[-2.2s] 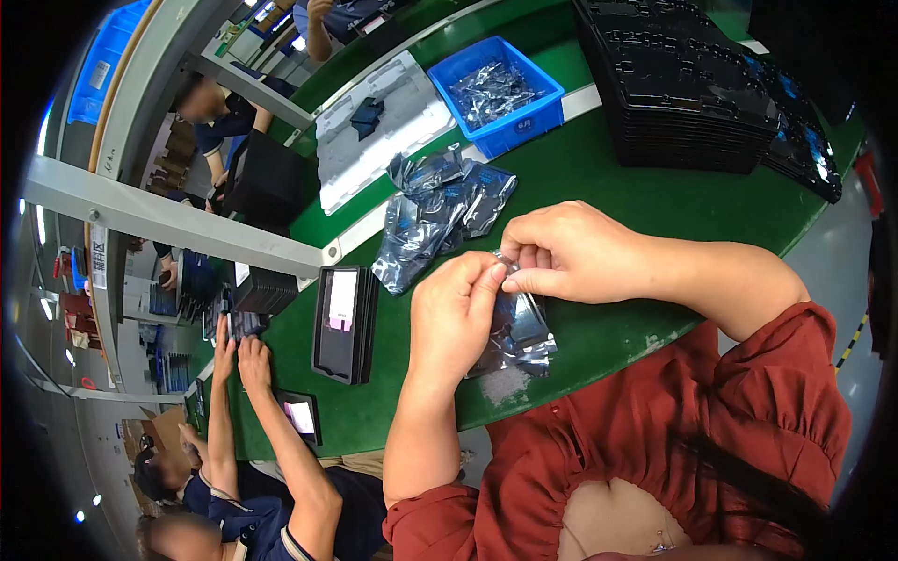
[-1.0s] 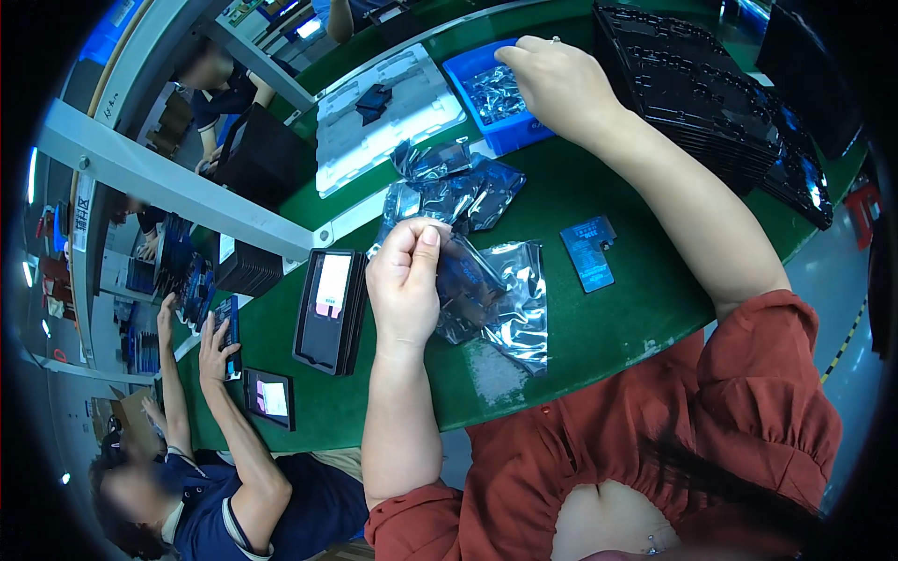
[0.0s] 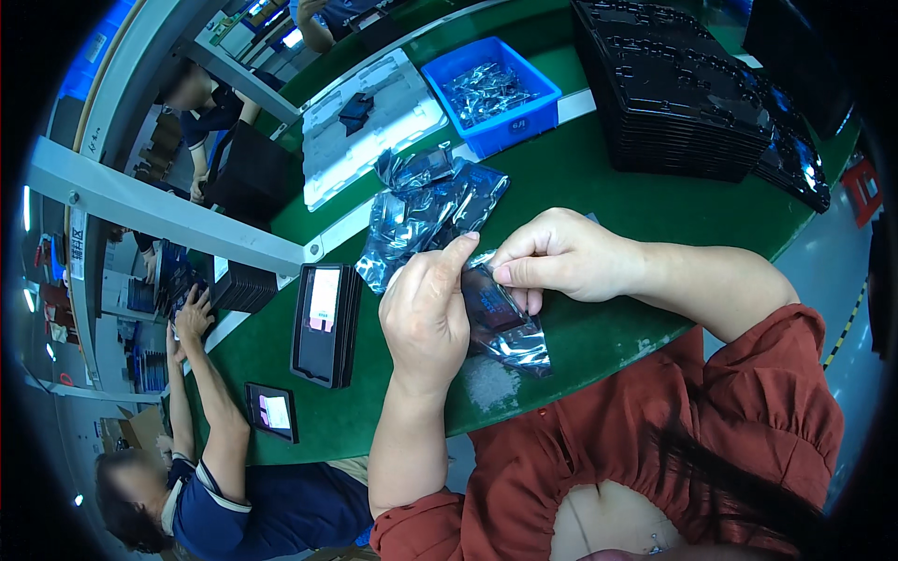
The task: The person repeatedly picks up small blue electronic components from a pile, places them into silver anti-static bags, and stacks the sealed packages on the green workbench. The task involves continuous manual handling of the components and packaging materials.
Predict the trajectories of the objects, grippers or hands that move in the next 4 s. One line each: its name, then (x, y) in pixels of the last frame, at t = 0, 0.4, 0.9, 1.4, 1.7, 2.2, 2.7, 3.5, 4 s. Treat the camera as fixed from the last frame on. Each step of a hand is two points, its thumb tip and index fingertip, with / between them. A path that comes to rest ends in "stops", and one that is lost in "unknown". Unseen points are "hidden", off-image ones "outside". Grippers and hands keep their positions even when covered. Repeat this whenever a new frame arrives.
silver anti-static bag: (490, 300) (507, 296) (506, 297) (502, 293) (500, 298) (496, 331) (491, 308) (458, 253) (466, 282)
blue and black L-shaped battery: (490, 299) (505, 292) (504, 291) (499, 286) (497, 293) (491, 330) (489, 305) (447, 260) (466, 274)
left hand: (454, 272)/(469, 235) (489, 272)/(490, 231) (474, 270)/(474, 259) (472, 264)/(476, 234) (473, 267)/(471, 253) (463, 300)/(452, 262) (462, 274)/(465, 240) (396, 254)/(409, 254) (421, 261)/(445, 260)
right hand: (500, 277)/(504, 295) (502, 248)/(519, 274) (504, 258)/(505, 267) (505, 249)/(505, 263) (503, 261)/(506, 271) (495, 245)/(493, 259) (488, 275)/(491, 294) (520, 169)/(527, 188) (512, 249)/(490, 222)

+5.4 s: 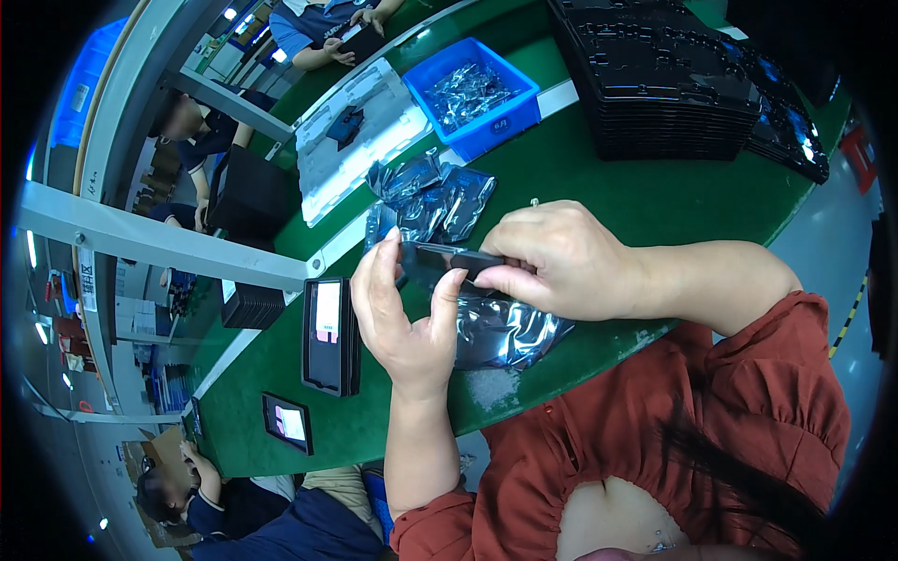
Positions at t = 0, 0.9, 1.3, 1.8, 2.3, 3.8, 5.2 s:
silver anti-static bag: (456, 280) (483, 304) (477, 303) (502, 291) (506, 289) (493, 288) (494, 231)
blue and black L-shaped battery: (446, 264) (475, 295) (471, 294) (470, 270) (453, 260) (471, 274) (448, 255)
left hand: (449, 267)/(396, 234) (455, 285)/(464, 262) (441, 283)/(446, 263) (472, 313)/(444, 206) (475, 273)/(430, 208) (478, 273)/(461, 265) (442, 276)/(428, 273)
right hand: (486, 282)/(500, 261) (501, 335)/(502, 322) (499, 324)/(499, 307) (484, 274)/(482, 260) (475, 280)/(487, 280) (503, 239)/(516, 237) (510, 178)/(522, 187)

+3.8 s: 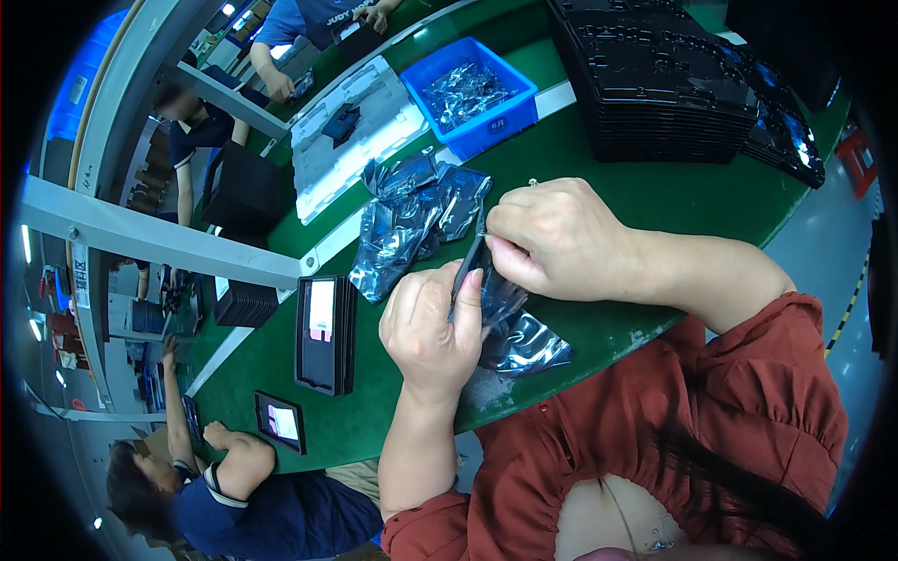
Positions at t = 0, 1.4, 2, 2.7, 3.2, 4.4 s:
silver anti-static bag: (488, 288) (491, 230) (440, 120) (374, 358) stops
blue and black L-shaped battery: (467, 273) (443, 254) (353, 259) (431, 278) (518, 264) (546, 237)
left hand: (474, 273)/(458, 264) (438, 275)/(424, 271) (323, 282)/(327, 262) (417, 282)/(409, 249) (464, 267)/(493, 252) (396, 292)/(386, 268)
right hand: (500, 239)/(513, 237) (508, 177)/(519, 187) (464, 68)/(463, 85) (454, 220)/(396, 200) (517, 218)/(506, 209) (458, 322)/(437, 320)

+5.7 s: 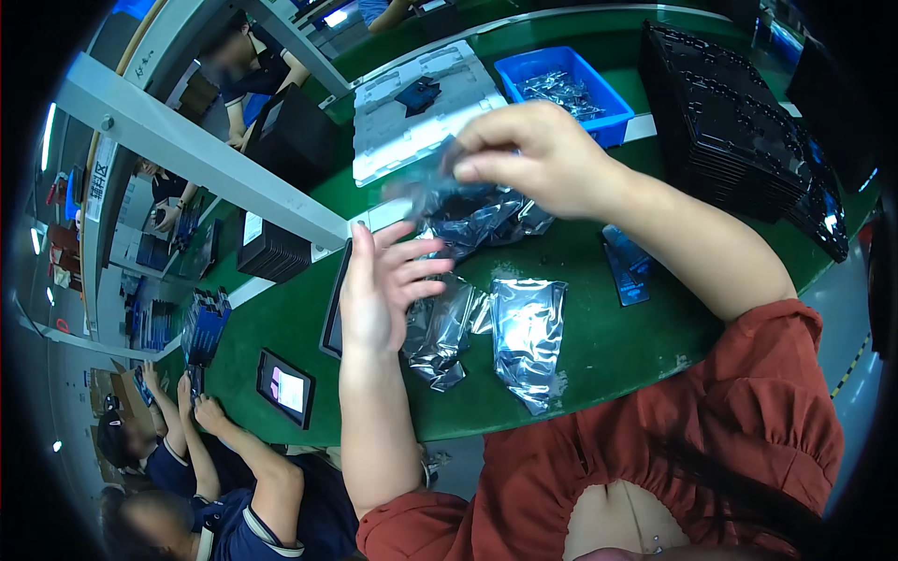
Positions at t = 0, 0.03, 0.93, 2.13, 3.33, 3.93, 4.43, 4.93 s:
silver anti-static bag: (432, 180) (442, 199) (564, 344) (516, 285) (544, 268) (555, 273) (545, 259) (536, 253)
blue and black L-shaped battery: hidden hidden (576, 342) (523, 285) (543, 246) (553, 228) (631, 249) (633, 264)
left hand: (381, 229)/(431, 229) (361, 214)/(434, 215) (568, 302)/(560, 298) (470, 243)/(484, 232) (535, 273)/(535, 264) (539, 269)/(539, 257) (533, 248)/(537, 211) (312, 315)/(305, 302)
right hand: (467, 191)/(469, 181) (471, 196)/(469, 186) (582, 302)/(584, 286) (561, 132)/(551, 105) (545, 233)/(539, 223) (563, 216)/(555, 212) (624, 209)/(622, 203) (621, 236)/(613, 219)

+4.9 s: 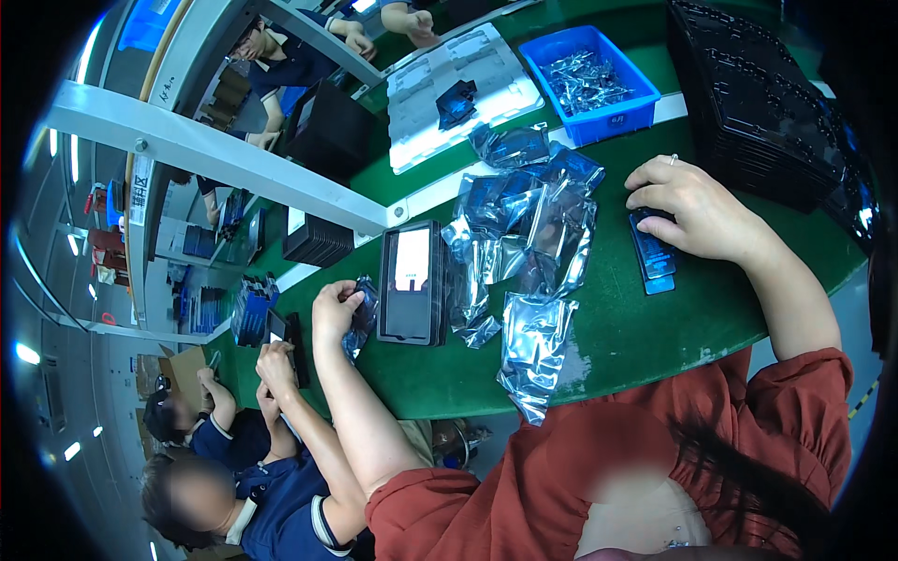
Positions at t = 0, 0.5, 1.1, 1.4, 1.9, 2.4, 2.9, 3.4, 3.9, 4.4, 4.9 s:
silver anti-static bag: (361, 316) (323, 297) (488, 192) (538, 201) (604, 235) (579, 307) (498, 281) (534, 269) (582, 255) (578, 239) (575, 280)
blue and black L-shaped battery: hidden hidden hidden hidden (581, 226) (587, 326) (499, 266) (539, 263) (580, 245) (573, 232) (585, 241)
left hand: (357, 296)/(350, 283) (281, 273)/(283, 272) (446, 137)/(448, 131) (494, 134)/(489, 131) (520, 170)/(528, 155) (578, 269)/(570, 277) (454, 208)/(472, 219) (500, 219)/(509, 204) (561, 249)/(566, 213) (569, 262)/(557, 265) (569, 264)/(566, 259)
right hand: (649, 222)/(641, 205) (640, 227)/(631, 211) (601, 259)/(591, 243) (614, 242)/(608, 230) (623, 181)/(612, 136) (600, 284)/(620, 271) (588, 216)/(591, 207) (546, 216)/(552, 220) (567, 201)/(572, 228) (572, 195)/(579, 193) (576, 261)/(566, 240)

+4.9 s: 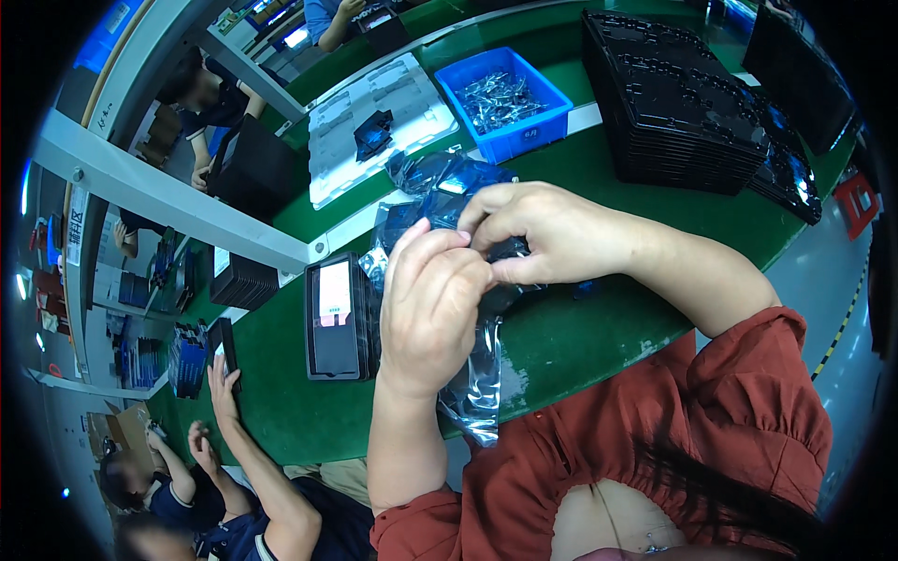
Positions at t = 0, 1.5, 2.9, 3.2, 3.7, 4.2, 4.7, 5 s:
silver anti-static bag: (494, 290) (383, 326) stops
blue and black L-shaped battery: (502, 252) (568, 233) (568, 233) (568, 233) (568, 233) hidden hidden hidden
silver anti-static bag: hidden (408, 236) (524, 330) (522, 366) (472, 307) (499, 311) (517, 292) (507, 270)
blue and black L-shaped battery: hidden hidden (530, 327) (535, 356) (470, 305) (496, 310) (520, 288) (512, 271)
left hand: (488, 277)/(484, 272) (371, 260)/(368, 252) (514, 283)/(509, 281) (533, 304)/(526, 307) (422, 256)/(434, 258) (449, 263)/(456, 250) (501, 283)/(501, 253) (509, 293)/(501, 293)
right hand: (496, 275)/(484, 255) (555, 213)/(555, 194) (535, 298)/(535, 270) (552, 319)/(570, 301) (512, 149)/(503, 140) (491, 288)/(495, 296) (501, 240)/(505, 261) (504, 231)/(511, 227)

